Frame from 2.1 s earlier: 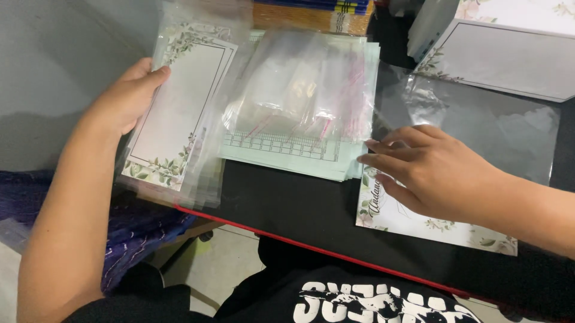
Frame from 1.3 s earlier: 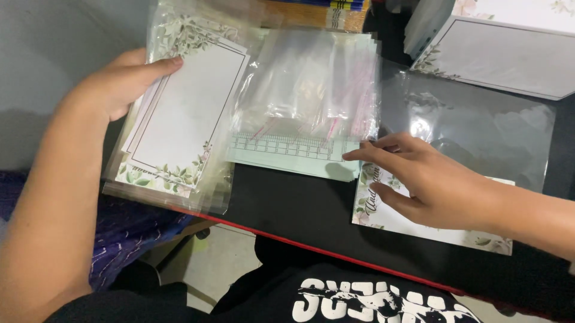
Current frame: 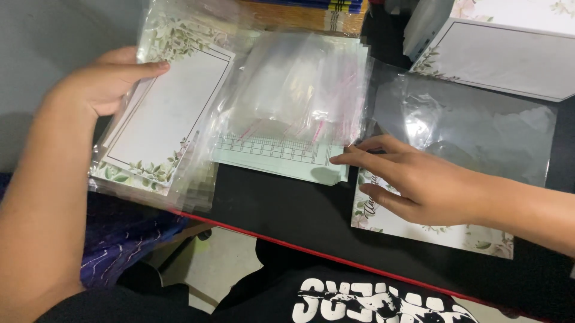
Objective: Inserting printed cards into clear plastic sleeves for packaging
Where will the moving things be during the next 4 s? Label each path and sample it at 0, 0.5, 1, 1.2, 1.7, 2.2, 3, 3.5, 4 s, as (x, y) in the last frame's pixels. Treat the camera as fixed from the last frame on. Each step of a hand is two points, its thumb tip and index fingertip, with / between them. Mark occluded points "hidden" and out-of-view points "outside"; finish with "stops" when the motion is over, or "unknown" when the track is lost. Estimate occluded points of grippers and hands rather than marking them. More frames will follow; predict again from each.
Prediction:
stack of sleeved floral cards: (166, 112) (176, 115) (178, 116) (182, 113) stops
folded floral invitation card: (433, 210) (433, 210) (433, 210) (433, 210) (433, 210) (440, 211) stops
left hand: (169, 70)/(158, 59) (166, 55)/(165, 54) (198, 67)/(144, 38) (206, 71)/(162, 42) (277, 116)/(223, 34) (400, 252)/(431, 211) (407, 280)/(437, 217) (408, 247)/(437, 225) (412, 238)/(431, 223)
right hand: (366, 192)/(335, 163) (366, 200)/(336, 162) (365, 202)/(336, 163) (367, 204)/(337, 164) (434, 259)/(414, 202) (435, 251)/(431, 204) (444, 268)/(457, 198) (428, 271)/(443, 195) (435, 252)/(443, 188)

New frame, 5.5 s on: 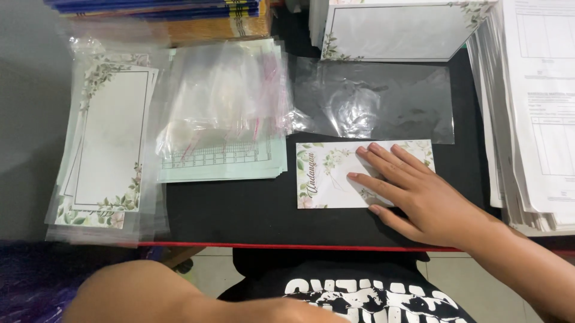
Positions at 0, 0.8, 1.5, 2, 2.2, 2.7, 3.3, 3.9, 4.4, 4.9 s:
right hand: (373, 210)/(350, 175) (372, 207)/(348, 174) (370, 226)/(367, 149) (377, 266)/(358, 166) (381, 244)/(380, 149) (371, 240)/(371, 148) (380, 246)/(378, 149) (377, 238)/(384, 147) (354, 220)/(352, 160) (346, 222)/(362, 142)

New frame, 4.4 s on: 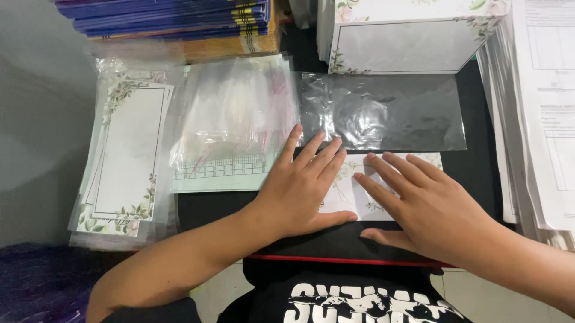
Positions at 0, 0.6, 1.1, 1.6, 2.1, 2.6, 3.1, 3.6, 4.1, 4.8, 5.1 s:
folded floral invitation card: (376, 187) (372, 189) (373, 190) (373, 198) (371, 197) (370, 188) (370, 185) (369, 183) (367, 184) stops
left hand: (356, 220)/(344, 150) (357, 225)/(334, 157) (352, 226)/(330, 160) (351, 192)/(339, 174) (350, 186)/(346, 177) (352, 183)/(341, 174) (352, 186)/(340, 190) (351, 199)/(345, 197) (355, 216)/(349, 208) (352, 199)/(351, 160) (350, 219)/(344, 171)
right hand: (362, 237)/(359, 176) (354, 238)/(370, 158) (355, 229)/(380, 157) (381, 181)/(389, 176) (384, 178)/(374, 174) (383, 176)/(379, 172) (378, 189)/(387, 183) (372, 249)/(378, 238) (378, 257)/(380, 245) (360, 197)/(361, 173) (358, 206)/(357, 173)

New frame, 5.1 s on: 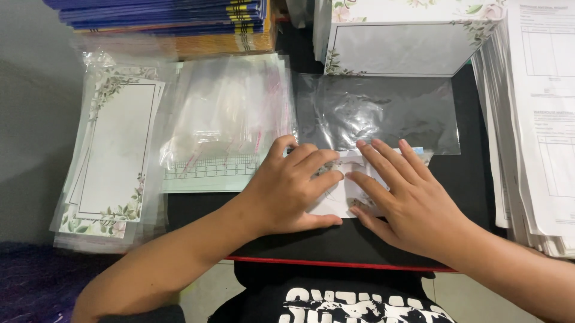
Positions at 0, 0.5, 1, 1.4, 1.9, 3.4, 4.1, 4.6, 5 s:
folded floral invitation card: (358, 184) (357, 184) (355, 185) (357, 187) (357, 187) (356, 184) (381, 171) (369, 190) (374, 191)
clear plastic sleeve: (375, 114) (375, 114) (375, 114) (378, 114) (407, 106) (352, 75) (325, 62) (279, 76) (247, 109)
left hand: (342, 221)/(337, 173) (335, 202)/(319, 211) (325, 220)/(319, 211) (305, 141)/(306, 127) (328, 111)/(319, 114) (310, 119)/(309, 72) (285, 124)/(278, 105) (274, 122)/(250, 126) (239, 158)/(259, 161)
right hand: (351, 209)/(350, 175) (349, 222)/(351, 173) (367, 210)/(349, 183) (370, 218)/(353, 184) (371, 219)/(357, 184) (371, 212)/(349, 180) (417, 201)/(429, 179) (357, 228)/(373, 147) (361, 217)/(366, 152)

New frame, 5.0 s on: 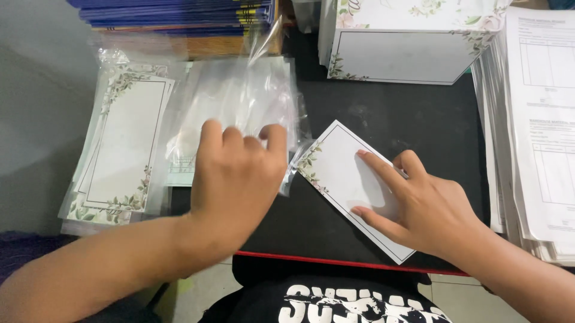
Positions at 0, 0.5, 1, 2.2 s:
folded floral invitation card: (372, 190) (371, 173) (360, 190) (358, 209)
clear plastic sleeve: (252, 103) (249, 104) (248, 102) (236, 108)
left hand: (242, 151)/(261, 155) (275, 134)/(277, 156) (240, 139)/(263, 147) (285, 160)/(261, 136)
right hand: (358, 214)/(365, 152) (379, 208)/(385, 156) (351, 233)/(353, 162) (364, 232)/(358, 175)

